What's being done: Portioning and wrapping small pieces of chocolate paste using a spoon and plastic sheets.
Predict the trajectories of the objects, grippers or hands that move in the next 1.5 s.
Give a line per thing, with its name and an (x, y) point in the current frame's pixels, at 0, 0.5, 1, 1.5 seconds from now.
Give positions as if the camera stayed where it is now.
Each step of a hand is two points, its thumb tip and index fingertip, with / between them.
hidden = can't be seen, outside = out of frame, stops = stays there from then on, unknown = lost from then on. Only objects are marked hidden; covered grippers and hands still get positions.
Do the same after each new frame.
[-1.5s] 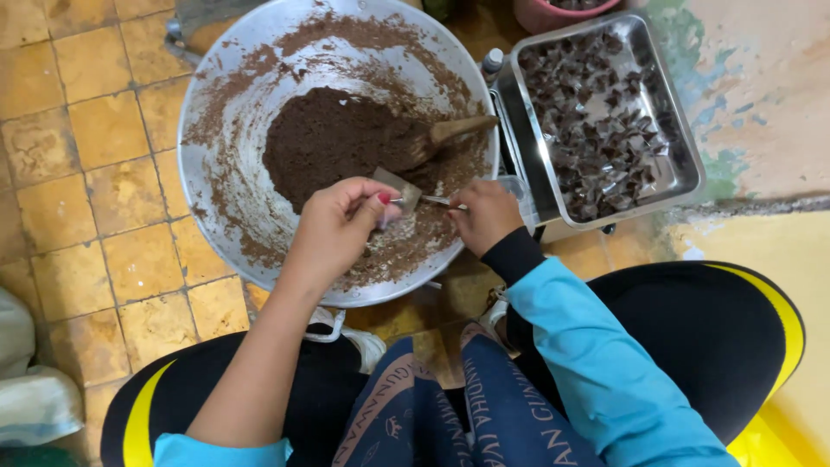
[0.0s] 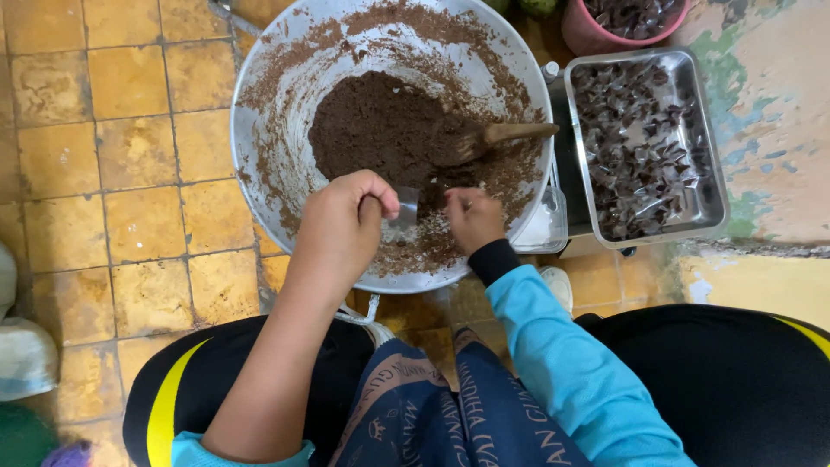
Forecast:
left hand: (371, 200)/(396, 214) (380, 202)/(404, 188) stops
right hand: (455, 195)/(448, 196) (445, 212)/(438, 201) (452, 200)/(443, 194) (460, 201)/(454, 196)

